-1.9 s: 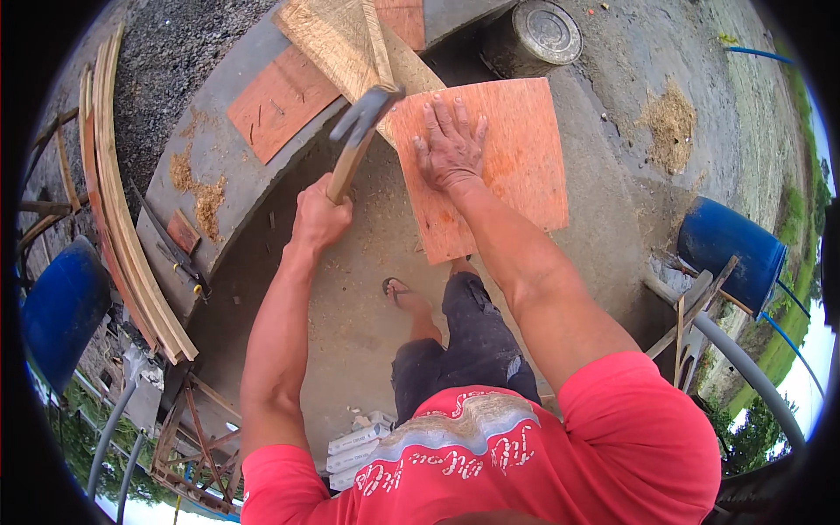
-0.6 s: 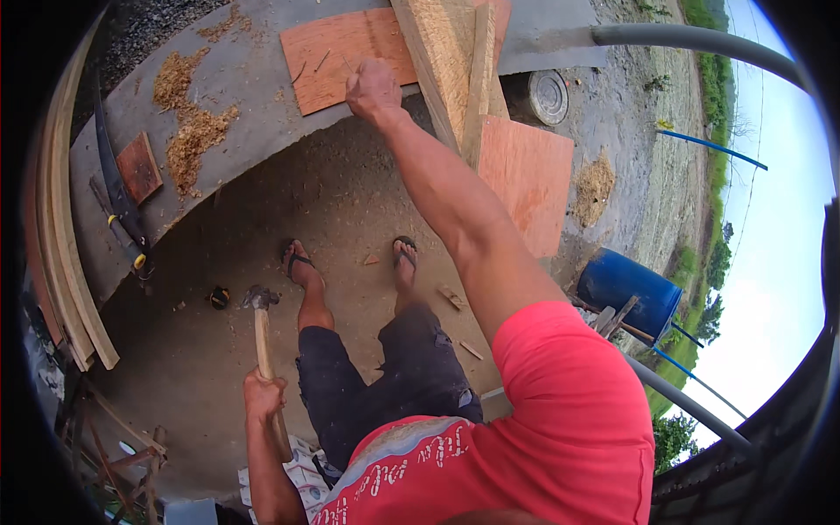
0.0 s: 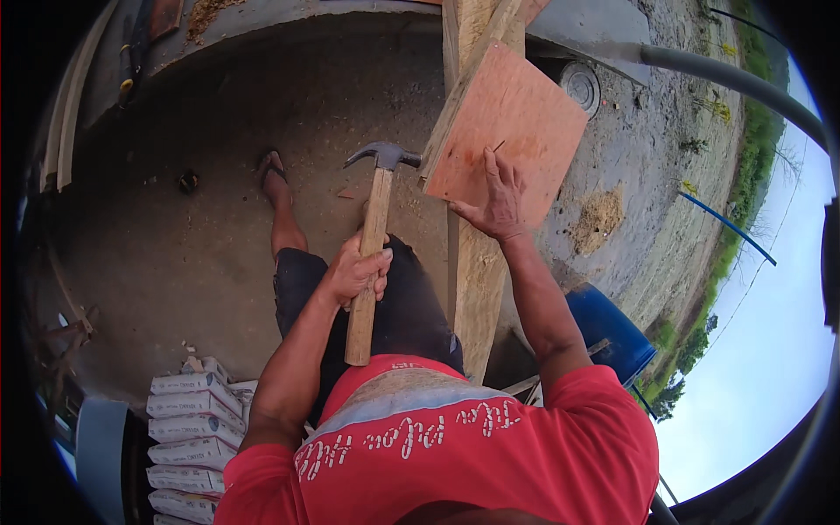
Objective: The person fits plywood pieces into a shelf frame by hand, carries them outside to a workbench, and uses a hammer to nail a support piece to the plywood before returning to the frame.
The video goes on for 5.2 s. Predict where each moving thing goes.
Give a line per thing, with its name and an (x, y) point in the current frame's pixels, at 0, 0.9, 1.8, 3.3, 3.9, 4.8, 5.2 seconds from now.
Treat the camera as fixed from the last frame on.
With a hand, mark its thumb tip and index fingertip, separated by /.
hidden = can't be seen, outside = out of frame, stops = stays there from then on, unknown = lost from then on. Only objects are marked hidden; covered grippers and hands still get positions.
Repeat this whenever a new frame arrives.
claw hammer with wooden handle: (375, 230) (430, 251) (430, 248) (461, 223) (430, 250) (471, 247) (453, 214)
plywood panel with wooden support pieces: (503, 135) (531, 141) (529, 147) (538, 165) (530, 143) (540, 144) (527, 144)
metal nail: (497, 147) (505, 154) (495, 188) hidden (490, 172) stops
left hand: (393, 254)/(388, 242) (445, 267)/(441, 258) (447, 269)/(440, 256) (428, 268)/(428, 240) (450, 262)/(442, 251) (447, 289)/(448, 258) (422, 253)/(424, 233)
right hand: (459, 201)/(491, 150) (467, 198)/(497, 149) (506, 179)/(505, 168) (479, 167)/(483, 165) (465, 194)/(495, 148) (461, 196)/(493, 149) (455, 196)/(481, 150)

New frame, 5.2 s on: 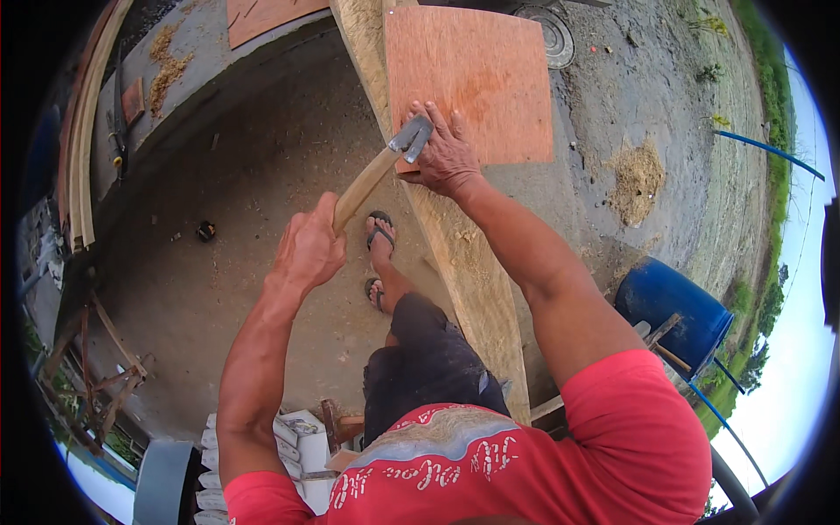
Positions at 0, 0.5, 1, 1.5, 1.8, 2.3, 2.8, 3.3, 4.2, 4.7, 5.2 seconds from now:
claw hammer with wooden handle: (370, 180) (346, 168) (364, 158) (364, 155) (349, 185) (373, 162) (358, 182) (361, 136) hidden hidden hidden
plywood panel with wooden support pieces: (469, 89) (479, 90) (485, 90) (492, 91) (468, 86) (483, 90) (477, 85) (466, 82) (347, 102) outside hidden
left hand: (345, 229)/(342, 206) (322, 221)/(316, 206) (330, 212)/(321, 202) (351, 208)/(345, 194) (334, 223)/(328, 213) (338, 212)/(337, 199) (337, 218)/(334, 210) (397, 156)/(390, 154) (126, 226)/(146, 175) unknown

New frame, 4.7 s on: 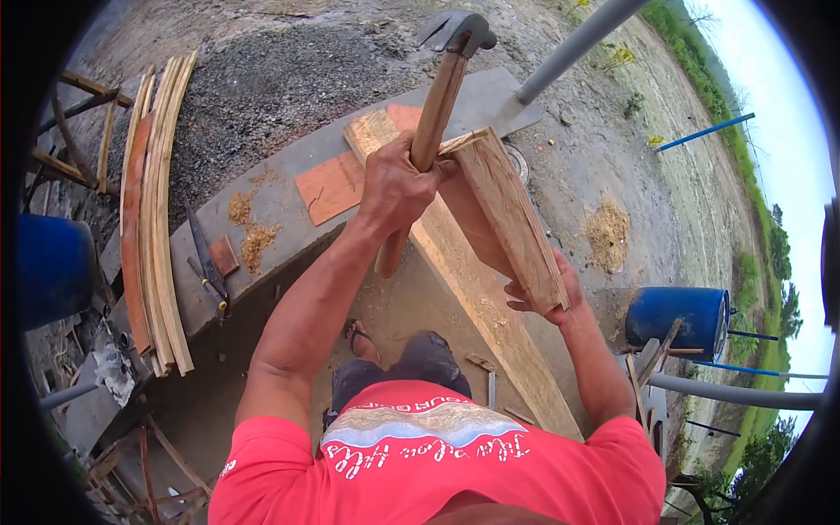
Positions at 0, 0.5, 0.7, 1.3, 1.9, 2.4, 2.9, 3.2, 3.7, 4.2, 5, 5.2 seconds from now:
claw hammer with wooden handle: (428, 138) (389, 74) (296, 158) (255, 199) (266, 187) (266, 187) (266, 187) (259, 202) (234, 137) outside outside outside
plywood panel with wooden support pieces: (501, 217) (482, 157) (474, 132) (456, 98) (387, 38) (396, 40) (410, 32) (394, 34) (422, 66) (425, 70) (418, 69) (415, 69)
metal nail: hidden hidden hidden (322, 194) (331, 142) (360, 92) (420, 11) (407, 8) (402, 9) (396, 9) stops
left hand: (453, 165)/(435, 153) (410, 107)/(394, 106) (324, 190)/(315, 192) (288, 209)/(277, 203) (326, 150)/(325, 153) outside (273, 244)/(255, 232) (271, 245)/(261, 237) (263, 187)/(259, 186) (265, 32)/(263, 14) (271, 4)/outside (271, 14)/(265, 5)
right hand: (555, 247)/(514, 256) (476, 114)/(503, 78) (484, 80)/(495, 50) (486, 28)/(490, 9) (399, 39)/(416, 8) (397, 16)/(393, 10) (418, 8)/(419, 6) (404, 7)/(406, 6) (401, 11)/(408, 16) (391, 11)/(398, 13) (379, 12)/(388, 13) (378, 20)/(390, 18)

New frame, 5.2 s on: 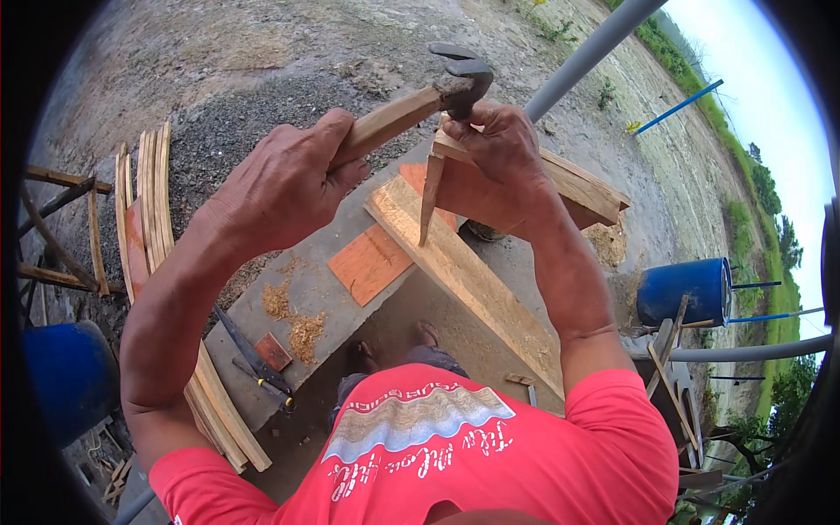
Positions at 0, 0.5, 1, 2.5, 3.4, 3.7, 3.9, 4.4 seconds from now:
claw hammer with wooden handle: (383, 125) (421, 112) (410, 103) outside outside (457, 153) outside (480, 23)
plywood panel with wooden support pieces: (499, 194) (512, 199) (511, 195) (529, 196) (531, 202) (526, 203) (535, 207) (535, 207)
metal nail: (463, 124) (474, 141) (474, 141) (474, 141) (474, 141) (474, 141) hidden hidden
left hand: (364, 163)/(344, 142) (395, 139)/(379, 102) (370, 140)/(354, 124) (404, 28)/(384, 33) (417, 63)/(383, 58) (397, 178)/(375, 163) (423, 63)/(396, 72) (492, 87)/(449, 72)
right hand: (451, 133)/(457, 125) (460, 167)/(494, 106) (460, 160)/(488, 112) (478, 166)/(504, 111) (477, 175)/(506, 115) (477, 172)/(506, 122) (485, 176)/(514, 121) (485, 177)/(515, 123)

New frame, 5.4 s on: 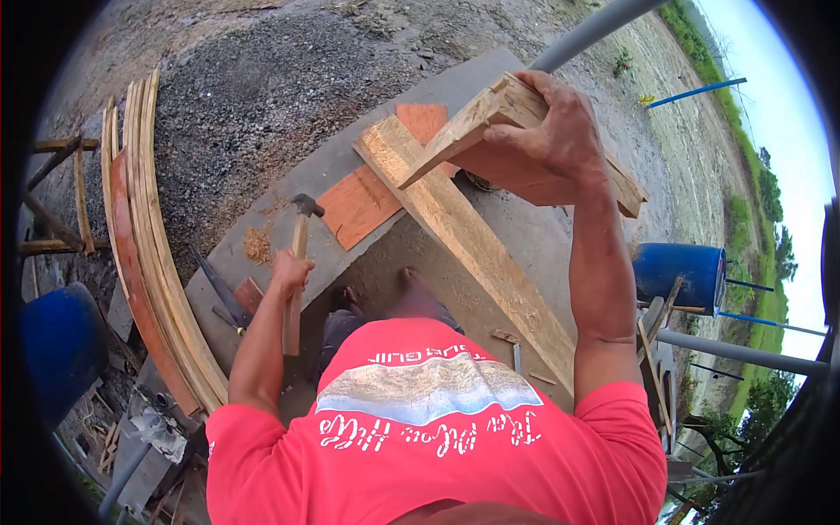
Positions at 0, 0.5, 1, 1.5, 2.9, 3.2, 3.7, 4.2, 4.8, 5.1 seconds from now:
plywood panel with wooden support pieces: (528, 160) (444, 170) (483, 227) (507, 253) (420, 501) (408, 491) (397, 481) (386, 475) (378, 478) (374, 479)
left hand: (311, 262)/(303, 261) (310, 271)/(307, 274) (374, 210)/(416, 227) (410, 285)/(432, 261) (433, 496)/(430, 507) (417, 491)/(427, 501) (392, 481)/(412, 490) (391, 480)/(410, 488) (385, 486)/(404, 493) (380, 489)/(398, 495)
right hand: (495, 132)/(517, 76) (471, 201)/(486, 127) (419, 299)/(402, 269) (486, 381)/(471, 373) (198, 426)/(194, 422) (174, 422)/(175, 422) (171, 416)/(172, 412) (170, 424)/(168, 419) (177, 424)/(179, 424) (180, 419)/(180, 416)

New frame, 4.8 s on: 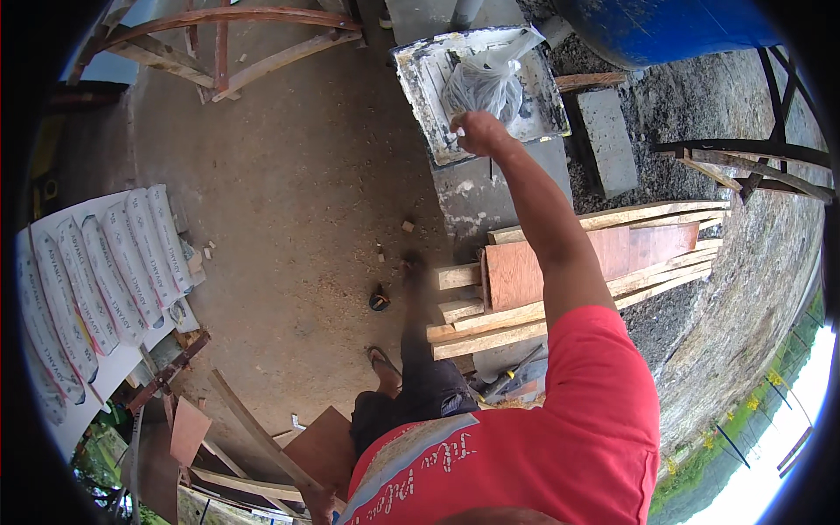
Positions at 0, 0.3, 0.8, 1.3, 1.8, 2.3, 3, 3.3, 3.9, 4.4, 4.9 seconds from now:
claw hammer with wooden handle: (511, 408) (511, 408) (511, 408) (511, 408) (511, 408) (511, 408) (503, 403) (505, 443) (344, 334) hidden hidden
plywood panel with wooden support pieces: (319, 449) (322, 451) (322, 448) (305, 435) (252, 369) (239, 392) (270, 445) (251, 424) (174, 347) (77, 207) (64, 143)
small bunch of nails: (458, 129) (457, 132) (457, 132) (460, 163) (405, 384) (488, 424) hidden hidden hidden hidden hidden
left hand: (338, 488)/(309, 477) (339, 488)/(311, 478) (336, 483)/(311, 475) (317, 470)/(282, 460) (254, 410)/(227, 386) (234, 424)/(209, 401) (275, 470)/(253, 452) (256, 443)/(230, 423) (175, 354)/(155, 336) (70, 214)/(67, 217) (56, 160)/(59, 161)
right hand: (466, 133)/(461, 132) (465, 138)/(466, 137) (476, 147)/(472, 144) (460, 153)/(461, 162) (392, 393)/(396, 387) (495, 418)/(487, 419) (525, 406)/(520, 406) (531, 438)/(521, 434) (323, 312)/(335, 304) (238, 190)/(256, 183) (161, 88)/(173, 80)

